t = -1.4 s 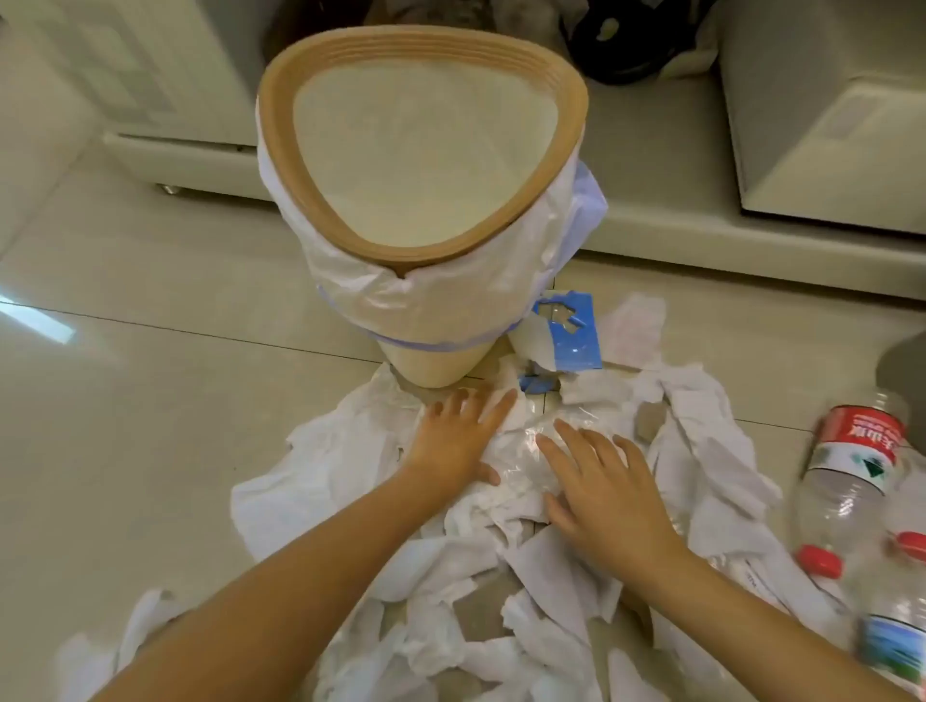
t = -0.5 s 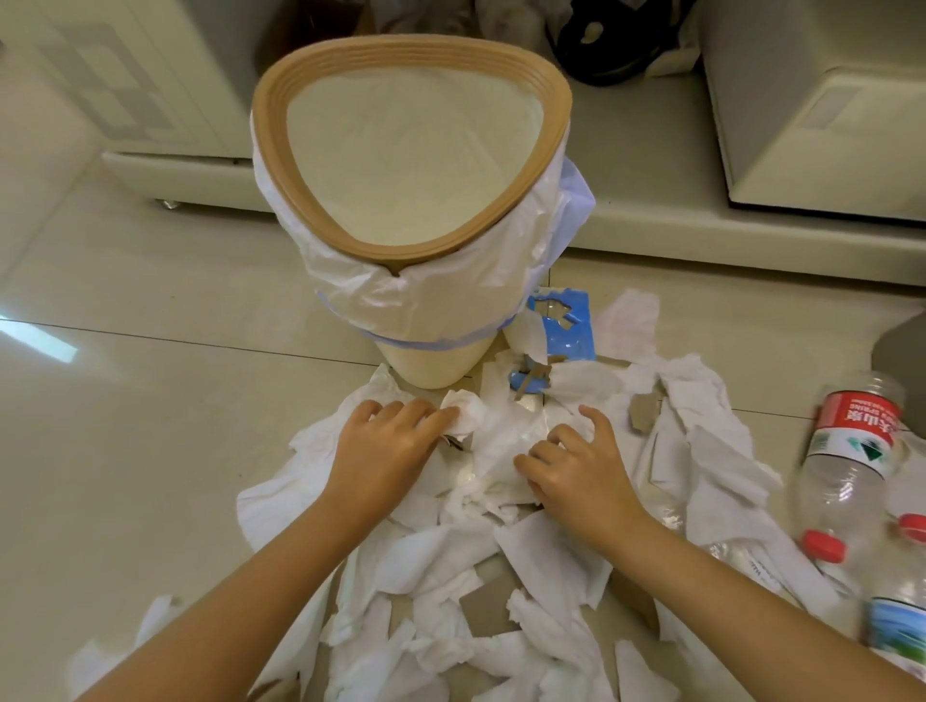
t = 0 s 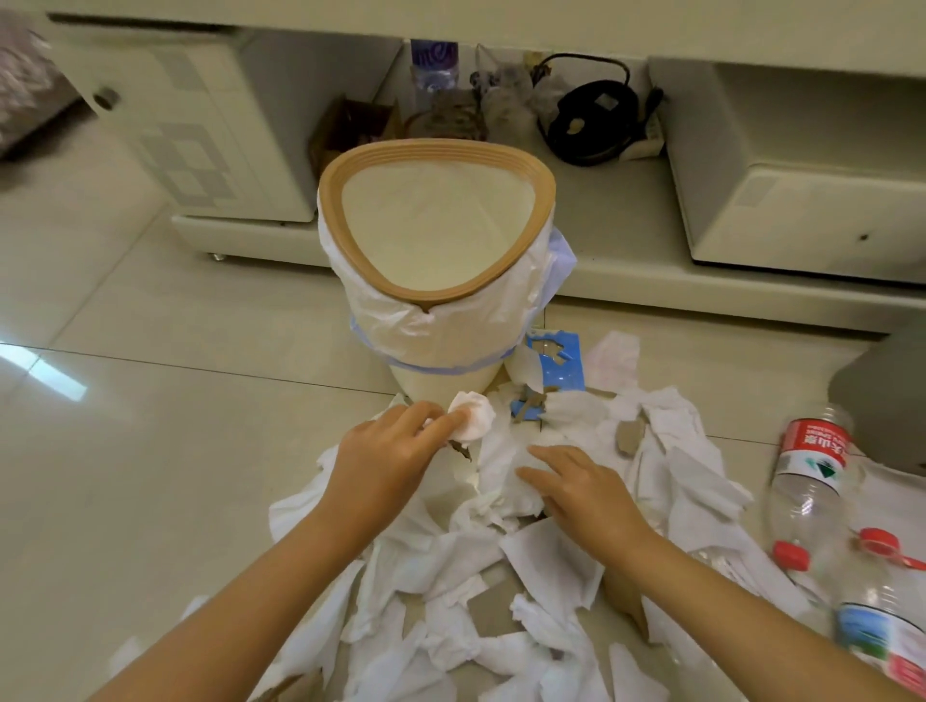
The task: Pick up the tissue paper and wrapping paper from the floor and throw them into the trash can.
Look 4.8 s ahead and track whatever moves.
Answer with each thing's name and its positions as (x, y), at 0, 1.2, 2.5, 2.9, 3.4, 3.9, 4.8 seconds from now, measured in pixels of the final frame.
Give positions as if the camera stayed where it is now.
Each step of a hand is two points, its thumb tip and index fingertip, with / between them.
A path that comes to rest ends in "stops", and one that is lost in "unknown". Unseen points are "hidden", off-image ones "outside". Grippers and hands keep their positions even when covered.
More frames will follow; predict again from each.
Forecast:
large white tissue: (301, 499) (301, 499) (301, 499) (301, 499) (387, 488) (387, 493) (459, 289)
left hand: (431, 431)/(457, 412) (444, 388)/(479, 356) (438, 361)/(418, 288) (405, 475)/(393, 408) (388, 503)/(351, 440) (369, 498)/(373, 463) (378, 308)/(391, 266)
right hand: (562, 512)/(530, 482) (559, 397)/(555, 374) (484, 369)/(492, 290) (472, 484)/(465, 432) (397, 465)/(372, 402) (406, 490)/(381, 454) (496, 317)/(508, 242)

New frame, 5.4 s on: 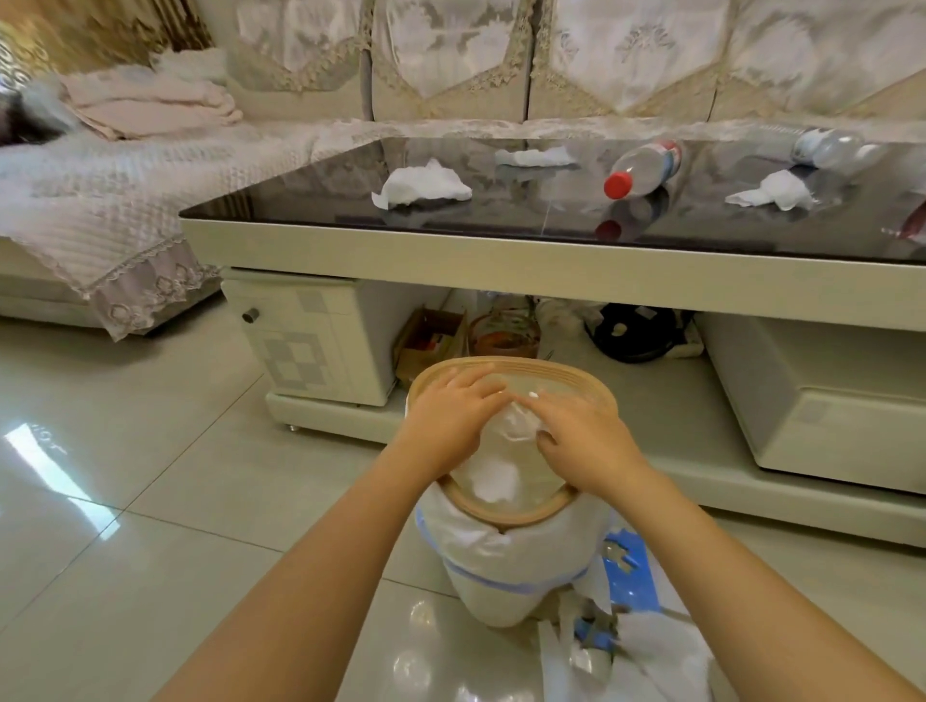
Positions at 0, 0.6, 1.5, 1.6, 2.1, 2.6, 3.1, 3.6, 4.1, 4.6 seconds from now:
large white tissue: (499, 463) (464, 486) (464, 486) (464, 486) (464, 486) (464, 486) (464, 486) (464, 486) hidden hidden
torn blue packaging card: (628, 569) (628, 569) (628, 569) (626, 558) (640, 587) (641, 602) (670, 616) (647, 512) (491, 488) (471, 511)
pale pink tissue: (687, 575) (687, 575) (687, 575) (687, 575) (689, 575) (673, 626) (728, 619) (731, 461) (555, 374) (514, 474)
left hand: (475, 409)/(516, 386) (611, 618)/(619, 561) (666, 644)/(652, 575) (643, 621)/(647, 575) (594, 650)/(647, 605) (600, 606)/(637, 612) (618, 629)/(668, 631) (594, 529)/(642, 519) (511, 447)/(529, 423) (533, 439)/(519, 426)
right hand: (545, 422)/(515, 388) (668, 634)/(666, 567) outside outside (681, 672)/(684, 571) (689, 642)/(674, 614) (793, 661)/(750, 625) (782, 523)/(738, 488) (537, 404)/(521, 392) (537, 447)/(535, 425)

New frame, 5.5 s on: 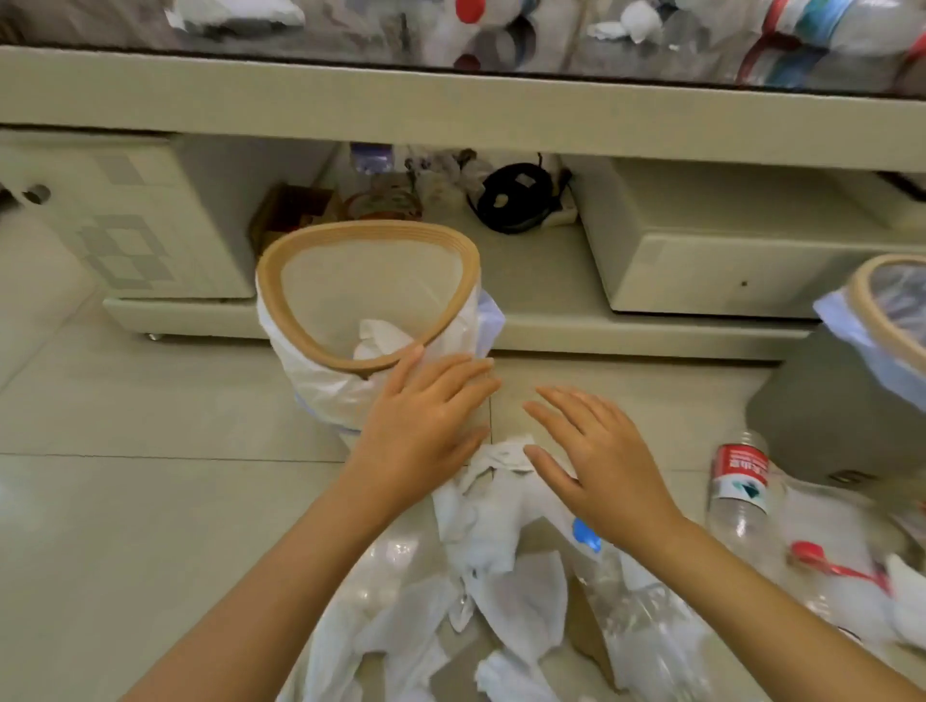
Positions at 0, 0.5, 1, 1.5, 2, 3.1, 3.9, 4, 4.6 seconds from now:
long folded white tissue: (485, 521) (485, 521) (496, 501) (480, 509) (472, 512) (440, 395) (354, 341) (354, 341) hidden
crumpled white tissue: (502, 456) (502, 456) (502, 456) (493, 455) (501, 474) (493, 376) (382, 343) stops
left hand: (483, 420)/(494, 376) (515, 556)/(502, 492) (482, 515)/(496, 500) (469, 517)/(465, 497) (457, 537)/(470, 517) (404, 402)/(429, 391) (352, 293)/(357, 259) (369, 305)/(370, 271) (406, 293)/(405, 253)
right hand: (532, 446)/(530, 408) (587, 575)/(584, 545) (584, 555)/(580, 521) (523, 470)/(499, 434) (533, 506)/(506, 466) (536, 380)/(514, 362) (403, 301)/(398, 266) (409, 310)/(405, 277) (421, 291)/(432, 281)

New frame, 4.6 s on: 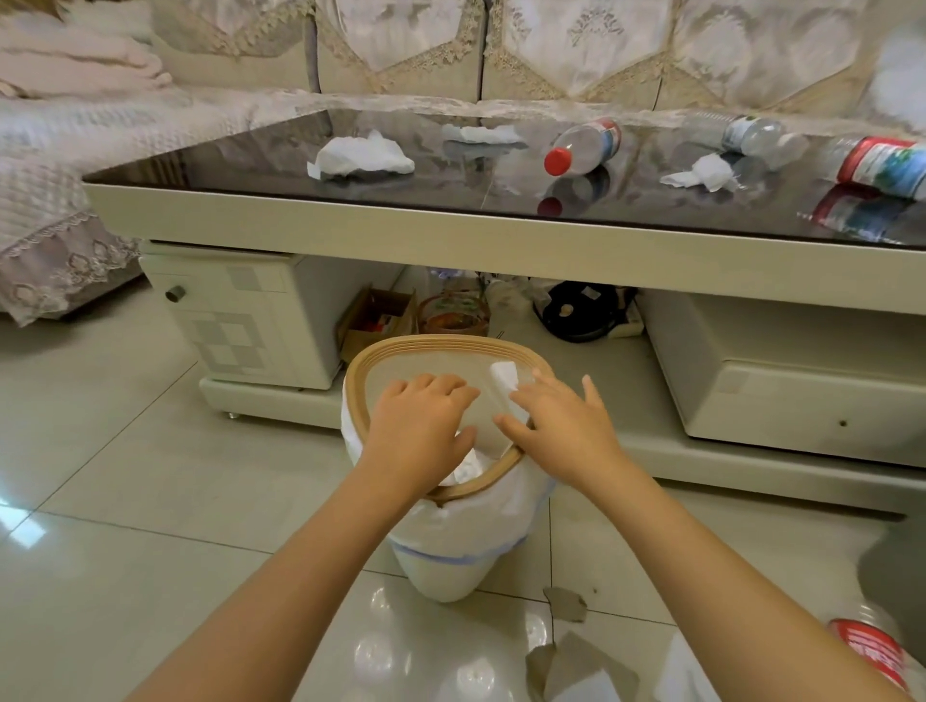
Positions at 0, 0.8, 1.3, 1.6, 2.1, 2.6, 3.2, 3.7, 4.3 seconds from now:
square tissue with brown cardboard: (586, 677) (586, 677) (586, 677) outside outside outside outside (521, 526) (444, 455)
left hand: (482, 412)/(483, 371) (607, 658)/(608, 581) outside/(586, 600) outside/(572, 630) outside/(522, 655) outside/(527, 656) (480, 685)/(474, 594) outside/(452, 612) outside/(472, 689)
right hand: (496, 409)/(504, 396) outside/(696, 653) outside/(659, 682) outside/(643, 678) outside/(587, 615) outside/(578, 674) (589, 681)/(580, 650) (590, 512)/(589, 508) (462, 415)/(421, 392)

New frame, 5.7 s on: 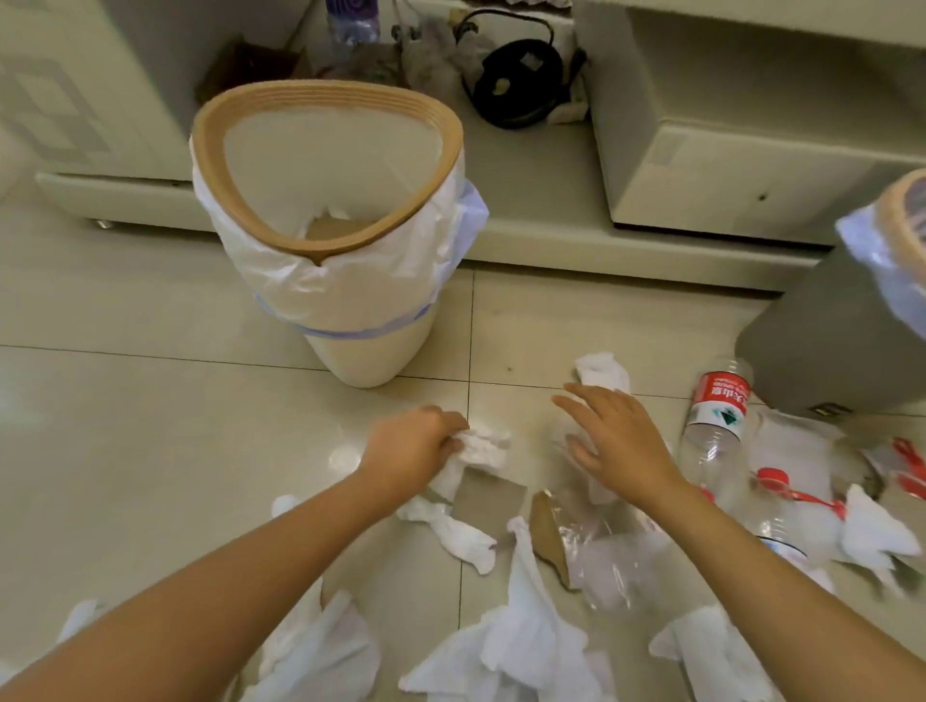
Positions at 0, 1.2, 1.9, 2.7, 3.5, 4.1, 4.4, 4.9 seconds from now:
ragged white tissue: (470, 452) (453, 345) (308, 161) (305, 205) stops
wrinkled white tissue: (602, 379) (512, 373) (339, 164) (361, 223) stops
gray cardboard with twisted tissue: (477, 514) (477, 514) (477, 514) (477, 514) (499, 491) (487, 483) (469, 474) (445, 472)
clear plastic wrapper with paper scraps: (611, 562) (611, 562) (611, 562) (611, 562) (611, 562) (579, 503) (593, 490) (536, 557)
left hand: (459, 431)/(467, 423) (428, 342)/(444, 317) (272, 105)/(302, 31) (441, 373)/(460, 338) (499, 505)/(524, 430) (488, 493)/(476, 462) (472, 482)/(455, 452) (449, 482)/(431, 447)
right hand: (571, 440)/(557, 397) (555, 372)/(531, 353) (373, 134)/(343, 91) (509, 418)/(503, 362) (554, 578)/(555, 475) (549, 514)/(579, 445) (597, 466)/(614, 411) (527, 563)/(561, 481)

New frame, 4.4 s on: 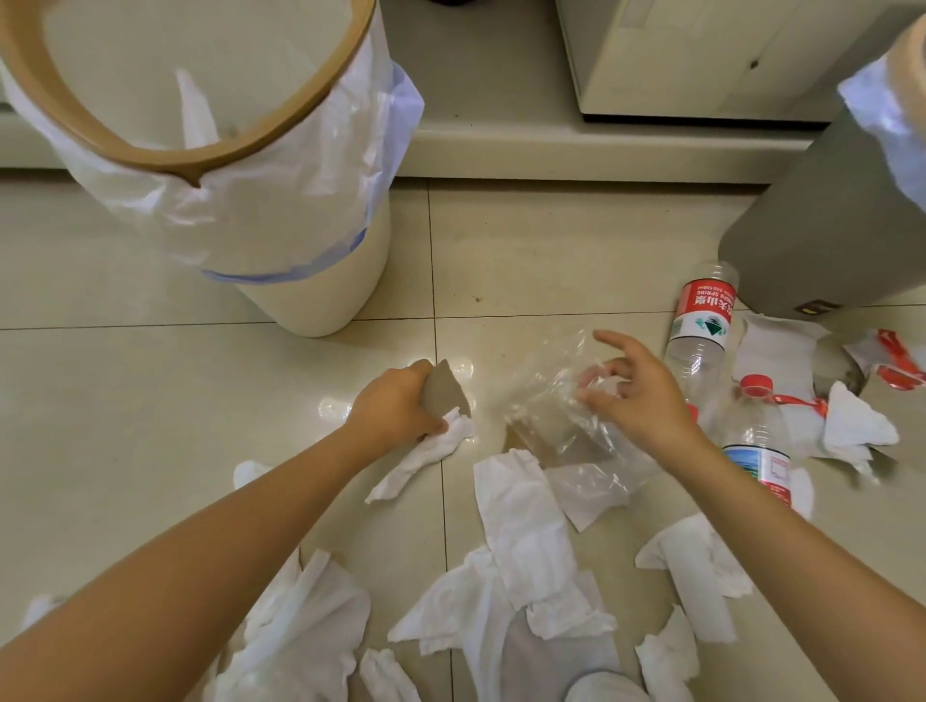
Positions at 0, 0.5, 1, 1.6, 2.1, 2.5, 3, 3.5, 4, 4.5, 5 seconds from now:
gray cardboard with twisted tissue: (441, 417) (414, 418) (409, 422) (353, 385) (80, 114) outside (148, 85) (117, 91) hidden hidden hidden
clear plastic wrapper with paper scraps: (572, 423) (516, 496) (519, 516) (479, 440) (352, 171) outside (214, 48) hidden hidden hidden hidden
cardboard piece with printed edge: hidden (531, 391) (531, 391) (531, 391) (531, 391) (531, 391) (531, 391) (531, 391) (531, 391) (518, 406) (624, 458)
left hand: (446, 424)/(426, 395) (422, 428)/(399, 393) (419, 437)/(408, 359) (384, 399)/(351, 279) (235, 187)/outside outside outside (369, 35)/outside (558, 386)/(604, 322) (525, 405)/(554, 369) (649, 446)/(682, 420)
right hand: (576, 393)/(593, 333) (510, 499)/(540, 413) (509, 501)/(526, 477) (517, 446)/(484, 428) (414, 180)/(413, 146) outside (250, 48)/outside (417, 137)/(389, 67) (697, 424)/(687, 380) (679, 515)/(673, 481) (703, 487)/(698, 454)

